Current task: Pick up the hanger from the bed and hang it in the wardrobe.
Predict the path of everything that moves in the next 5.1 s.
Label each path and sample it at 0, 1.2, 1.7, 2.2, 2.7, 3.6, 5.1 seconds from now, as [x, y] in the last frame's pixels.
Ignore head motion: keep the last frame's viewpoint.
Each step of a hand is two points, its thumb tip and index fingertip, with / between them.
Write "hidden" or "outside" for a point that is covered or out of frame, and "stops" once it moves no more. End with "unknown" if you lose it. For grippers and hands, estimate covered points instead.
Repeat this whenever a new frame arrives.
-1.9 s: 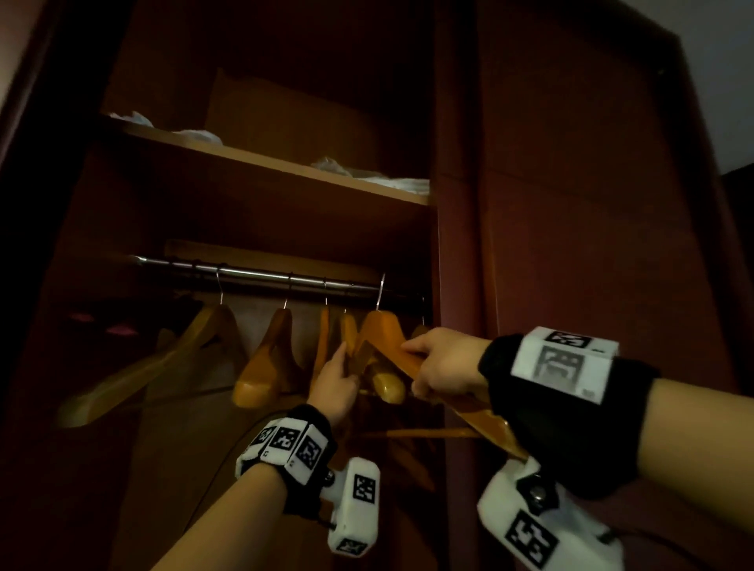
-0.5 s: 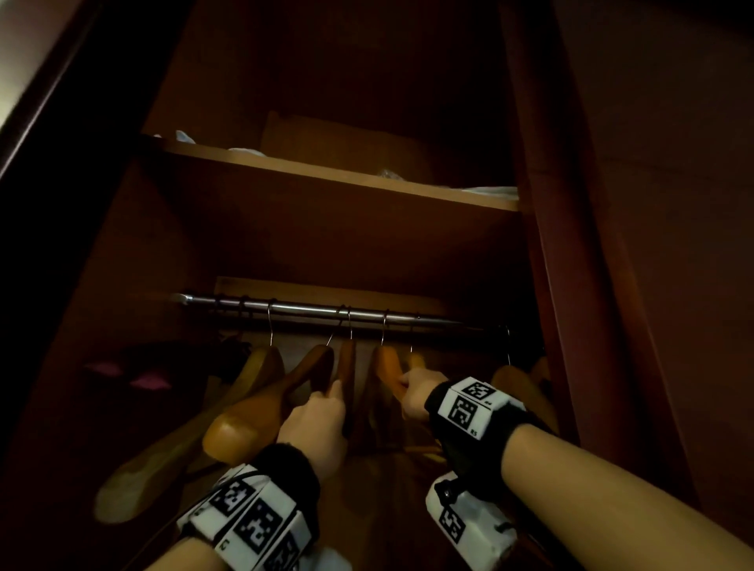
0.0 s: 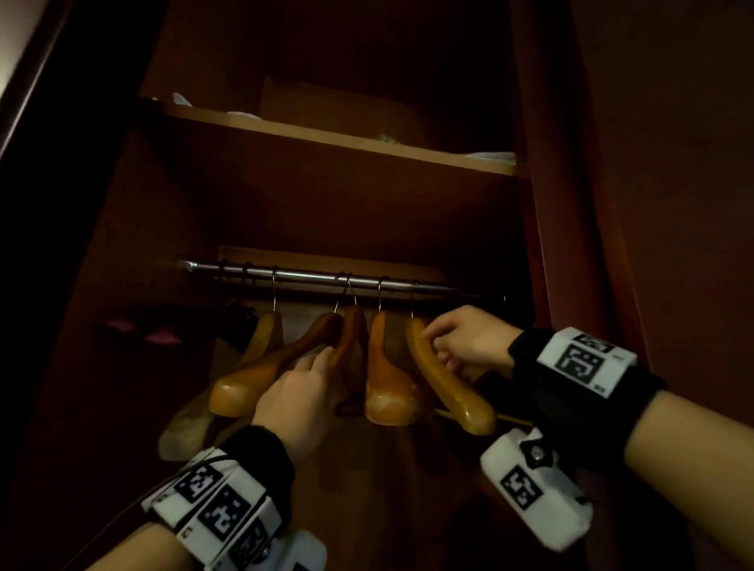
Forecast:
yellow wooden hanger with bar: [442, 374] [426, 331] [432, 382] [665, 385] hidden hidden [559, 317]
left hand: [333, 384]/[333, 328] [323, 358]/[324, 314] [311, 352]/[305, 311] [475, 353]/[423, 359] unknown
right hand: [440, 338]/[418, 334] [427, 344]/[431, 339] [430, 359]/[439, 358] outside/[655, 315] unknown

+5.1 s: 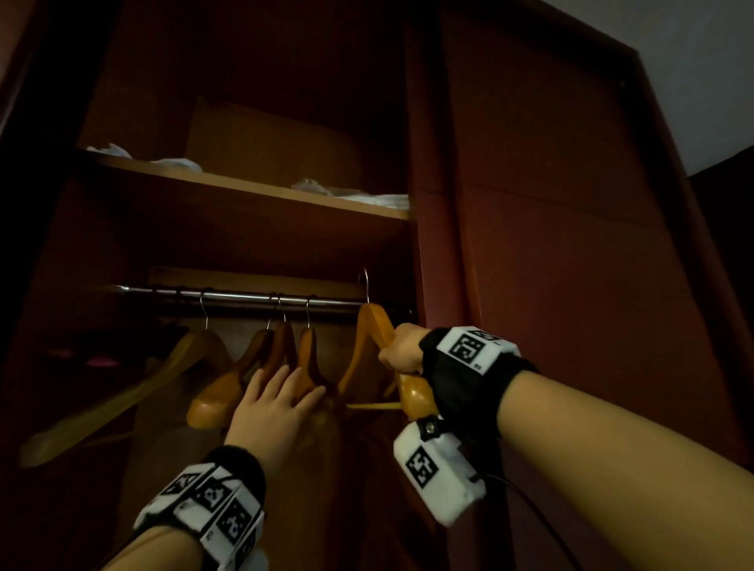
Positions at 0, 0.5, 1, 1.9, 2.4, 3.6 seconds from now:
yellow wooden hanger with bar: [377, 344] [367, 356] [361, 362] [337, 362] stops
slim reddish wooden hanger: [282, 351] [282, 351] [282, 351] [263, 373] [280, 350] [305, 353]
brown wide-shouldered wooden hanger: [236, 379] [236, 379] [236, 379] [232, 370] [227, 364] [207, 351]

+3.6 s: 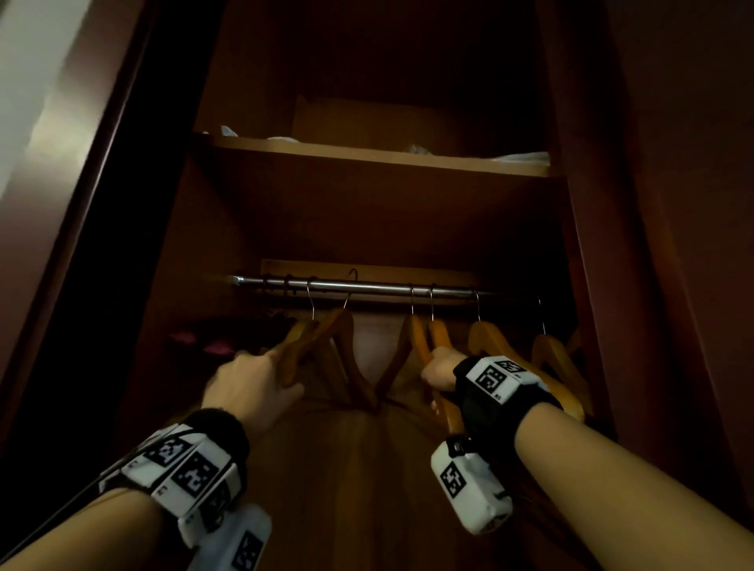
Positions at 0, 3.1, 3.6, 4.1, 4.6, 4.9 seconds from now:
brown wide-shouldered wooden hanger: [318, 339] [513, 269] [420, 322] [402, 326] [378, 356] [386, 358]
left hand: [306, 378]/[292, 340] [434, 291]/[399, 265] [390, 314]/[375, 308] [381, 315]/[377, 318] [360, 344]/[359, 340] [358, 345]/[359, 349]
right hand: [424, 375]/[424, 363] [621, 374]/[654, 371] [430, 362]/[445, 365] [403, 347]/[417, 341] [369, 357]/[385, 361] [370, 341]/[387, 349]

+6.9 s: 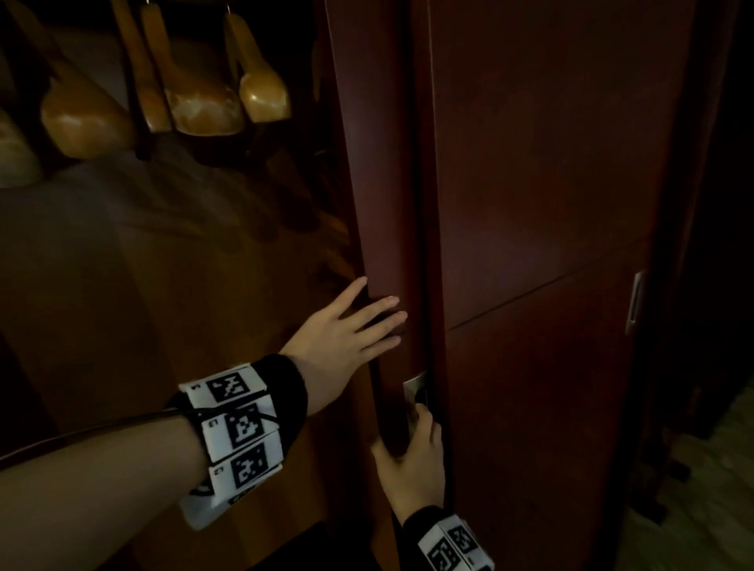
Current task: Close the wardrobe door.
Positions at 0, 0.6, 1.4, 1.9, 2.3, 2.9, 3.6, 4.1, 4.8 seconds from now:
red-brown sliding wardrobe door: [386, 235] [321, 275] [181, 383] [107, 415] [98, 377] hidden hidden hidden hidden
red-brown sliding wardrobe door: [542, 271] [542, 271] [542, 271] [542, 271] [542, 271] [542, 271] [599, 183] [563, 189] [512, 249]
left hand: [358, 360]/[407, 327] [263, 428]/[317, 377] [20, 527]/[123, 448] [5, 560]/[109, 471] [292, 437]/[348, 375] [699, 299]/[726, 261] [672, 238]/[686, 221] [661, 240]/[654, 227] [635, 254]/[619, 247]
right hand: [371, 428]/[416, 393] [285, 474]/[319, 442] outside/[100, 560] outside outside/[202, 536] [702, 362]/[698, 354] [652, 281]/[655, 263] [625, 292]/[625, 268] [597, 315]/[591, 282]

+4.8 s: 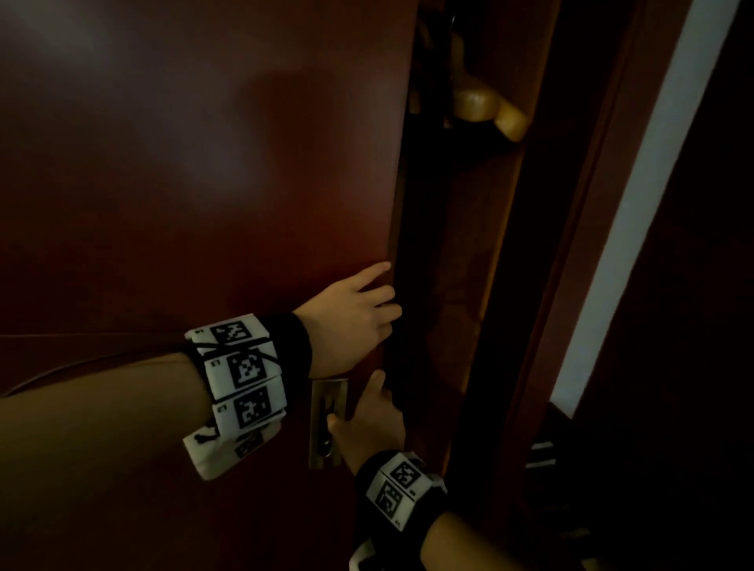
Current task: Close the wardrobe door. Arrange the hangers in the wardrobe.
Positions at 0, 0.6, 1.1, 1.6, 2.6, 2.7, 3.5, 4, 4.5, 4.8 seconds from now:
red-brown sliding wardrobe door: [200, 271] [13, 217] outside outside stops
pale wooden hanger with bar: hidden [356, 88] [356, 88] [356, 88] [356, 88] [318, 16] [313, 34] [348, 26] outside hidden
left hand: [376, 340]/[390, 323] [173, 363]/[205, 339] unknown
right hand: [331, 409]/[377, 360] [168, 422]/[235, 369] unknown

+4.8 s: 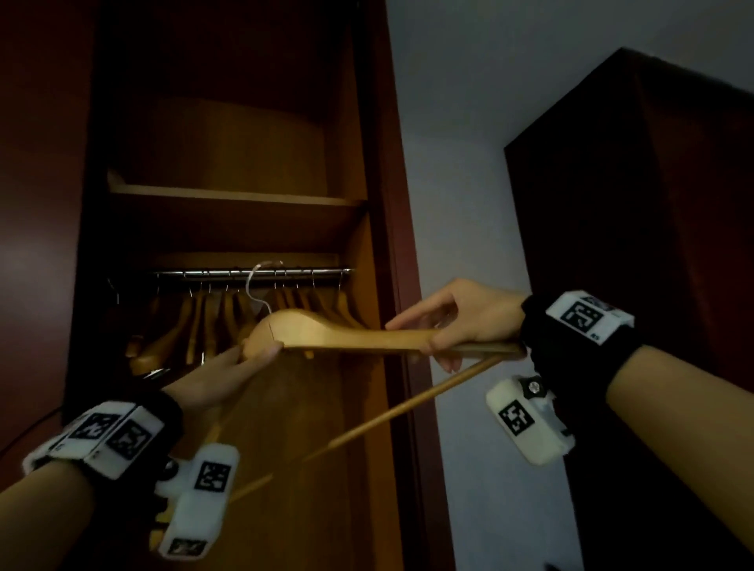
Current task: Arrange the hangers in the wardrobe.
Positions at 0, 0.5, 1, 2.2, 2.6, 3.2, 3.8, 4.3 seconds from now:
pale wooden hanger with bar: [309, 336] [273, 355] [248, 315] [241, 273] [251, 289] [252, 310] [241, 311] [241, 311]
left hand: [295, 352]/[270, 357] [264, 405]/[286, 363] [251, 295]/[256, 283] [209, 284]/[199, 279] [230, 308]/[222, 292] [228, 324]/[221, 302] [227, 315]/[222, 297] [218, 325]/[216, 304]
right hand: [420, 352]/[384, 332] [418, 346]/[382, 326] [285, 425]/[272, 319] [289, 306]/[288, 267] [276, 308]/[277, 292] [266, 322]/[274, 319] [252, 316]/[254, 312] [244, 331]/[253, 326]

